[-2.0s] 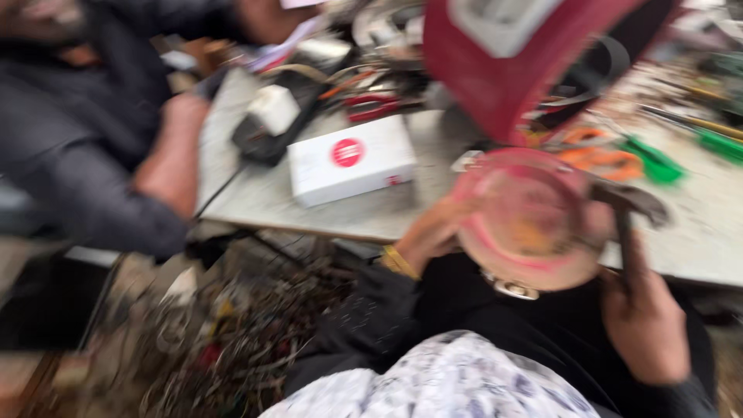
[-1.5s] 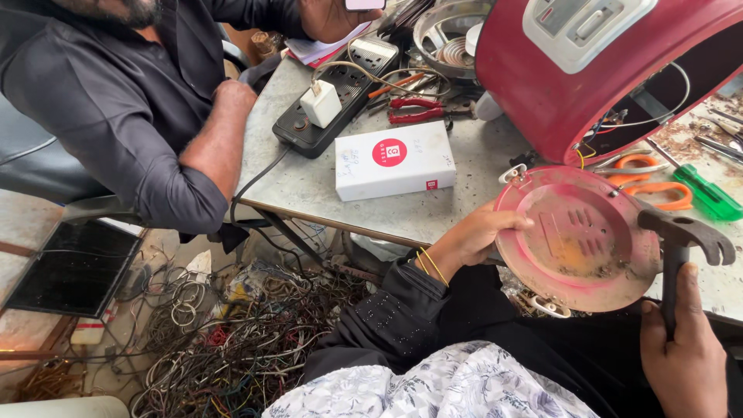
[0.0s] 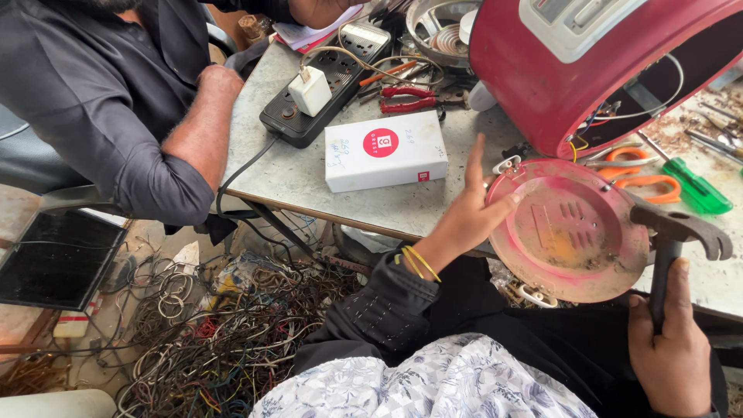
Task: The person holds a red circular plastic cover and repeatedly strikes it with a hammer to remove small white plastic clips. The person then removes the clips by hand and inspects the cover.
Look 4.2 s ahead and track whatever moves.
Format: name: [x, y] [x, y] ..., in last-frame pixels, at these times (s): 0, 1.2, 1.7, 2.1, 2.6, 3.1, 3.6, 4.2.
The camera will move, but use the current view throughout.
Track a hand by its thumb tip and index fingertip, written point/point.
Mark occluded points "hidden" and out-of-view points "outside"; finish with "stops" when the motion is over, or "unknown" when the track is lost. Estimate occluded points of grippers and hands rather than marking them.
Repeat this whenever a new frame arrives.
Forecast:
red circular cover with white clips: [568, 230] [565, 233] [562, 230] [557, 225] [548, 223] [546, 219] stops
claw hammer: [666, 265] [663, 265] [655, 268] [669, 287] [688, 281] outside outside [676, 251]
left hand: [518, 202]/[486, 142] [516, 214]/[524, 194] [512, 207]/[526, 190] [508, 202]/[522, 180] [502, 200]/[517, 179] stops
right hand: [636, 302]/[686, 263] [631, 305]/[682, 265] [622, 315]/[682, 272] [647, 317]/[660, 291] [667, 321]/[708, 276] [702, 322]/outside [738, 321]/outside [674, 300]/[694, 252]

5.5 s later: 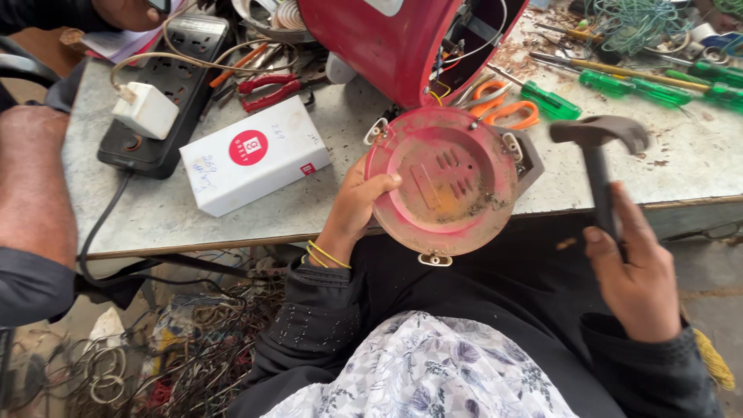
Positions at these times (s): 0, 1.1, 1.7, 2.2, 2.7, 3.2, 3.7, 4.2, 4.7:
red circular cover with white clips: [441, 181] [442, 143] [473, 182] [447, 180] [440, 189] [436, 188] stops
claw hammer: [600, 186] [565, 206] [553, 214] [563, 210] [559, 204] [556, 194] [542, 183] [553, 190] [538, 193]
left hand: [395, 178]/[403, 150] [408, 187]/[395, 163] [357, 157]/[431, 171] [399, 199]/[409, 177] [390, 181]/[404, 171] [396, 181]/[398, 151] [390, 180]/[394, 148] stops
right hand: [591, 234]/[616, 186] [562, 253]/[580, 204] [560, 259]/[566, 208] [564, 257]/[576, 208] [561, 250]/[571, 202] [562, 242]/[570, 193] [553, 237]/[559, 183] stops

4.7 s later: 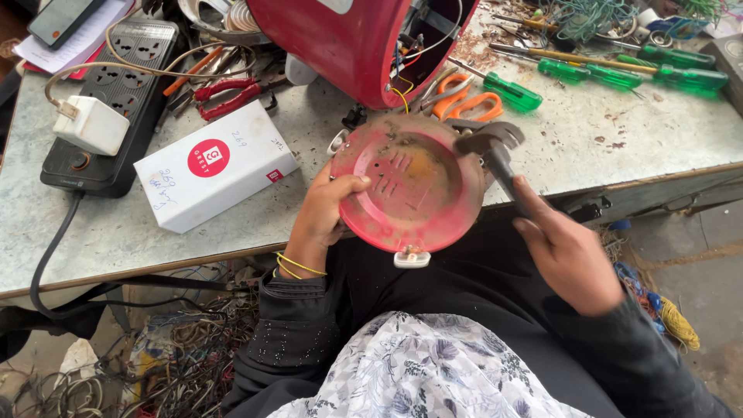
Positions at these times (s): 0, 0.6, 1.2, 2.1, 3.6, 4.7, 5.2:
red circular cover with white clips: [406, 183] [404, 183] [406, 189] [402, 186] [413, 191] [427, 187] [420, 175]
claw hammer: [510, 186] [525, 179] [571, 182] [567, 173] [599, 146] stops
left hand: [359, 180]/[365, 153] [359, 181]/[366, 156] [357, 186]/[366, 163] [356, 184]/[362, 157] [368, 204]/[366, 153] [377, 200]/[363, 141] [364, 190]/[358, 141]
right hand: [527, 223]/[535, 175] [539, 229]/[542, 183] [560, 229]/[581, 176] [562, 214]/[585, 169] unknown

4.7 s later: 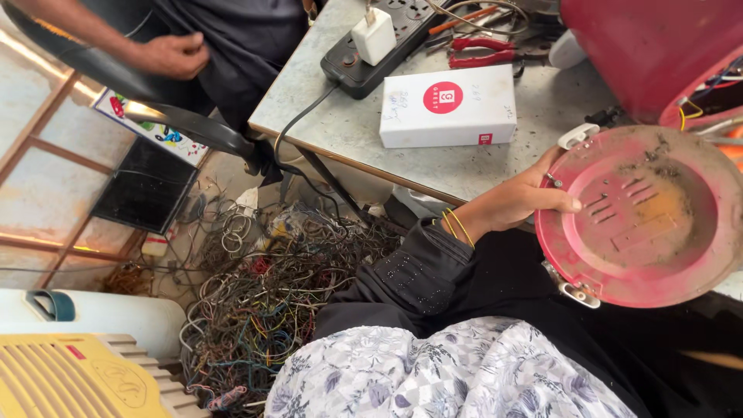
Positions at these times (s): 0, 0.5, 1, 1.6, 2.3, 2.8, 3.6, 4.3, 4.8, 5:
red circular cover with white clips: [642, 217] [643, 202] [704, 175] [640, 193] [641, 191] [637, 193] [647, 185] [688, 199] [688, 241] [700, 245]
left hand: [573, 204]/[588, 140] [566, 188]/[582, 138] [602, 232]/[661, 203] [613, 263]/[688, 228] [626, 256]/[696, 223] [629, 253]/[694, 224] [621, 232]/[701, 219] [602, 229]/[615, 189] [632, 243]/[641, 172] [612, 202]/[641, 189]

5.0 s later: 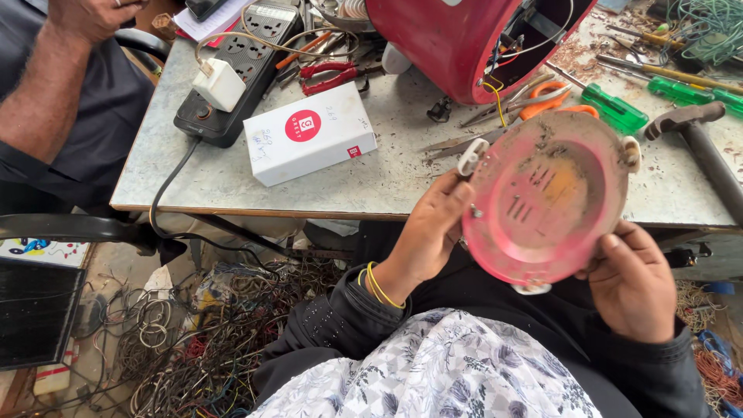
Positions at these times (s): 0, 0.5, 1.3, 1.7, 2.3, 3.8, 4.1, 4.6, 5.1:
red circular cover with white clips: [544, 199] [568, 225] [585, 227] [589, 225] [596, 241] [521, 231] [516, 234] [508, 243] [480, 210]
left hand: [464, 186]/[486, 168] [480, 202]/[502, 194] [492, 209]/[502, 209] [481, 209]/[506, 208] [504, 232]/[512, 266] [446, 218]/[460, 222] [445, 225]/[454, 211] [430, 233]/[443, 220] [420, 222]/[436, 209]
right hand: [614, 241]/[603, 226] [642, 236]/[623, 213] [690, 236]/[674, 214] [692, 236]/[674, 221] [708, 245]/[689, 231] [627, 212]/[609, 207] [608, 215]/[589, 210] [619, 212]/[591, 198] [574, 345]/[592, 250]

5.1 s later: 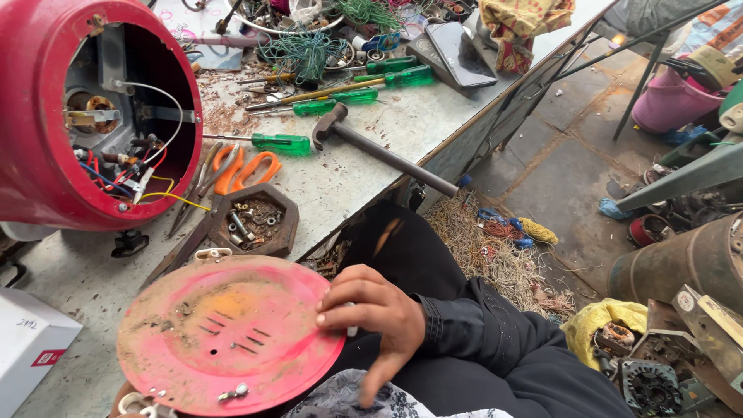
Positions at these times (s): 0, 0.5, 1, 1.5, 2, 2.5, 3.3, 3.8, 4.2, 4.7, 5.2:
red circular cover with white clips: [232, 334] [243, 337] [267, 326] [270, 326] [268, 324] [270, 315] [332, 338] [331, 351] [336, 334] [338, 336] [338, 348]
left hand: [188, 387]/[211, 343] [181, 392]/[207, 337] [203, 381]/[224, 335] [221, 393]/[226, 366] [244, 366]/[235, 339] [232, 357]/[209, 337] [283, 390]/[277, 342] [314, 328]/[307, 296] [317, 325]/[309, 298] [320, 332]/[313, 294] [327, 334]/[328, 306]
right hand: [370, 404]/[325, 315] [337, 343]/[322, 321] [349, 336]/[336, 314] [347, 339]/[331, 316] [348, 341]/[332, 318] [355, 338]/[339, 313] [379, 262]/[360, 271] [330, 333]/[317, 299] [331, 320]/[331, 281] [328, 321]/[332, 282] [338, 321]/[328, 294]

